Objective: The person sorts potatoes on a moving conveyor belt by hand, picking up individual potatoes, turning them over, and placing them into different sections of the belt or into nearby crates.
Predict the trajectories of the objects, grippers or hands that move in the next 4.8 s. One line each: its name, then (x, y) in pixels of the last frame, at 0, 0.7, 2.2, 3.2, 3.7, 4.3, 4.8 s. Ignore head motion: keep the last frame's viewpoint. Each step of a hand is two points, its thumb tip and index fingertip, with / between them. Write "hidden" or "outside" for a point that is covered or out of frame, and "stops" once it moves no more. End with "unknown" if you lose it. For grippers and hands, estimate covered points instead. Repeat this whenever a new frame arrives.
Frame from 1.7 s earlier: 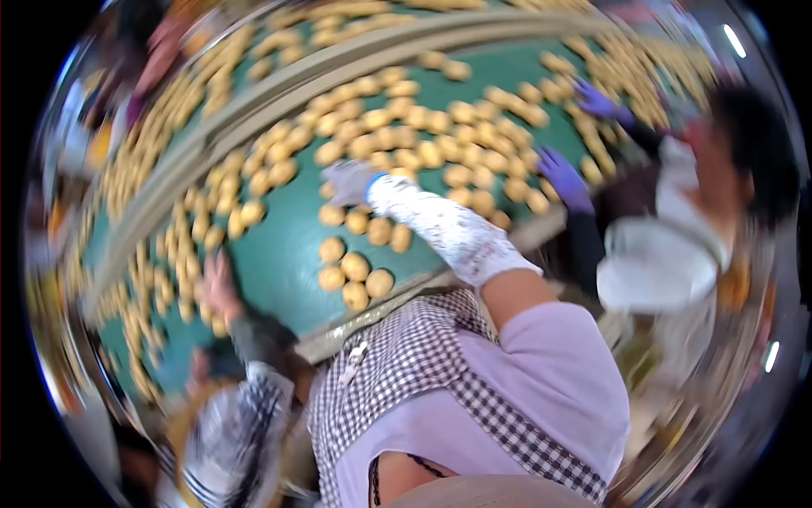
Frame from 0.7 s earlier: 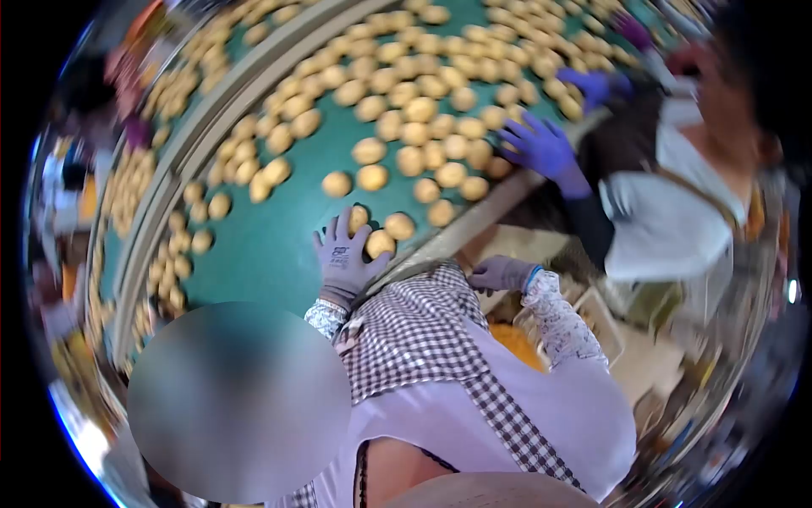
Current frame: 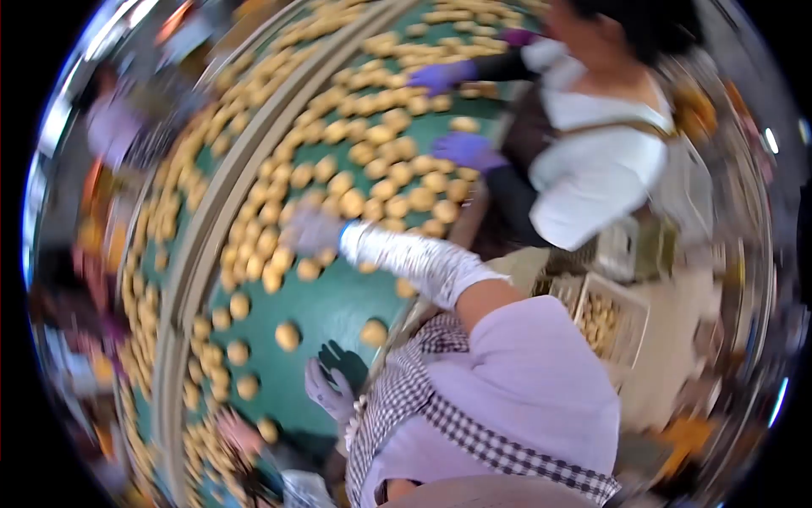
left hand: (334, 371)/(314, 360) (294, 353)/(278, 341) (368, 375)/(350, 377) (371, 372)/(344, 366) (386, 373)/(370, 363) (236, 379)/(228, 379) (130, 395)/(133, 407)
right hand: (293, 243)/(298, 237) (281, 344)/(276, 337) (358, 370)/(349, 370) (389, 349)/(382, 343) (399, 373)/(391, 365) (402, 346)/(400, 341) (392, 342)/(389, 338)

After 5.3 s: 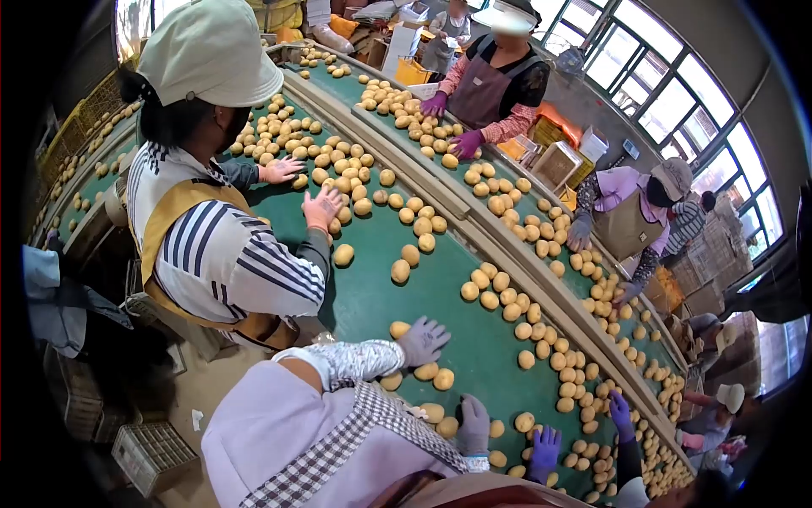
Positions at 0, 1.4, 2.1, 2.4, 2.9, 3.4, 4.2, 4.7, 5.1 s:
white cardboard box with green lettering: hidden hidden hidden hidden (341, 74) (301, 83) (397, 21) (370, 107) (332, 356)
left hand: (436, 357)/(446, 336) (364, 311)/(362, 281) (371, 61)/(354, 60) (377, 33)/(348, 23) (331, 49)/(310, 22) (306, 67)/(293, 42) (371, 0)/outside unknown
right hand: (467, 402)/(467, 396) (469, 101)/(463, 114) (461, 74)/(450, 91) (466, 103)/(455, 121) (500, 258)/(482, 267) (499, 269)/(483, 281) (460, 138)/(484, 120) unknown

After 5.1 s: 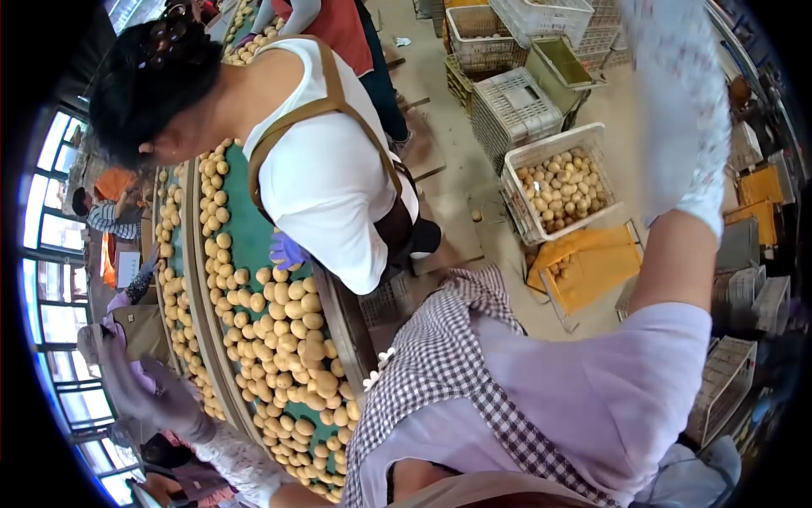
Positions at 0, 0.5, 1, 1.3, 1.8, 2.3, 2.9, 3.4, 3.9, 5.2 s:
white cardboard box with green lettering: (324, 365) (529, 62) (535, 83) (570, 122) (570, 122) hidden hidden hidden hidden hidden

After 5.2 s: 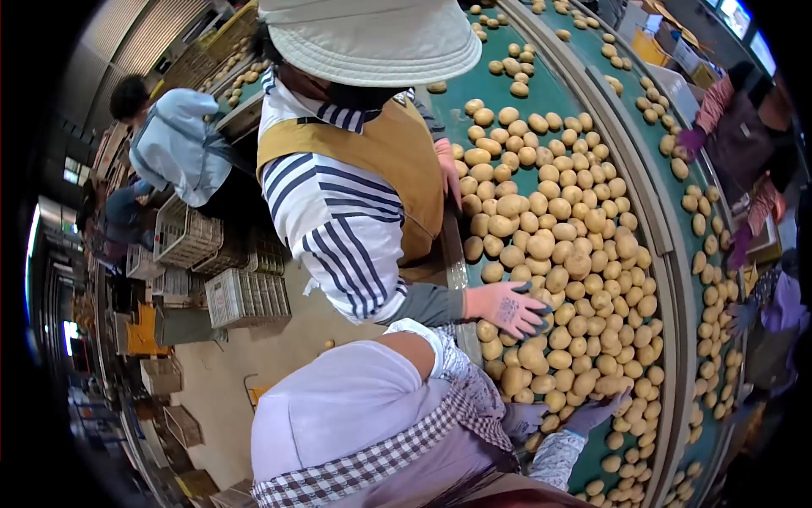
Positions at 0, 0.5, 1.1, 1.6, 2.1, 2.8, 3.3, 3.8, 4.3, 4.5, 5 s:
left hand: (528, 281)/(548, 305) (546, 407)/(558, 399) (585, 373)/(599, 355) (619, 374)/(628, 368) (554, 424)/(574, 424) (573, 317)/(584, 310) (572, 217)/(576, 204) (579, 432)/(601, 418) (565, 445)/(586, 445) (583, 401)/(601, 407) (576, 358)/(593, 350)
right hand: (628, 397)/(627, 386) (619, 365)/(621, 356) (641, 309)/(644, 308) (692, 190)/(690, 192) (627, 440)/(630, 431) (631, 314)/(638, 306) (595, 187)/(600, 182) (615, 412)/(622, 401) (642, 430)/(649, 424) (651, 406)/(654, 401) (656, 349)/(667, 353)

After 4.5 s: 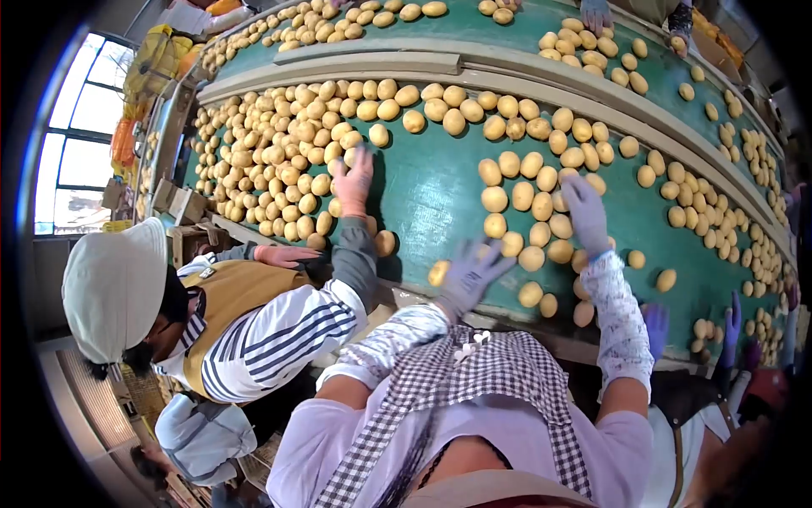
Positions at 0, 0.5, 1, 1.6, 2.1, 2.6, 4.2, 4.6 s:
yellow potato: hidden (524, 139) (514, 49) hidden hidden hidden hidden hidden
left hand: (490, 273)/(512, 257) (421, 264)/(423, 242) (453, 287)/(463, 262) (417, 246)/(415, 218) (388, 254)/(399, 233) (260, 155)/(253, 151) (530, 236)/(542, 208) (382, 172)/(371, 154)
right hand: (566, 184)/(566, 173) (510, 142)/(534, 125) (546, 100)/(544, 98) (556, 144)/(558, 148) (406, 157)/(410, 143) (280, 158)/(284, 139) (542, 220)/(550, 194) (401, 165)/(413, 139)

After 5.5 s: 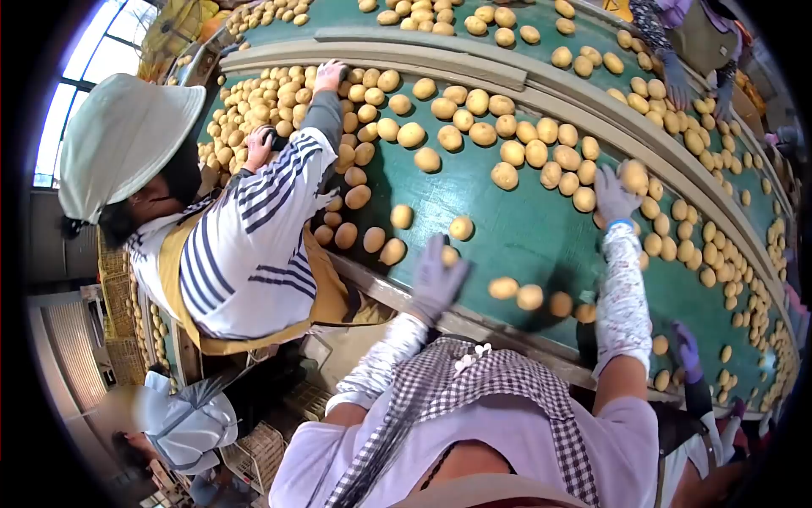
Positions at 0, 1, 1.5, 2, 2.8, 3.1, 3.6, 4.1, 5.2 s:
left hand: (460, 263)/(446, 236) (459, 296)/(482, 279) (348, 223)/(347, 197) (366, 223)/(355, 202) (381, 249)/(377, 230) (387, 255)/(382, 242) (388, 261)/(388, 254) (428, 281)/(428, 250) (289, 161)/(272, 148)
right hand: (591, 174)/(603, 165) (523, 204)/(522, 186) (350, 161)/(368, 138) (323, 134)/(323, 137) (517, 207)/(528, 188) (460, 232)/(463, 209) (435, 256)/(427, 238) (478, 224)/(475, 207) (259, 125)/(257, 121)

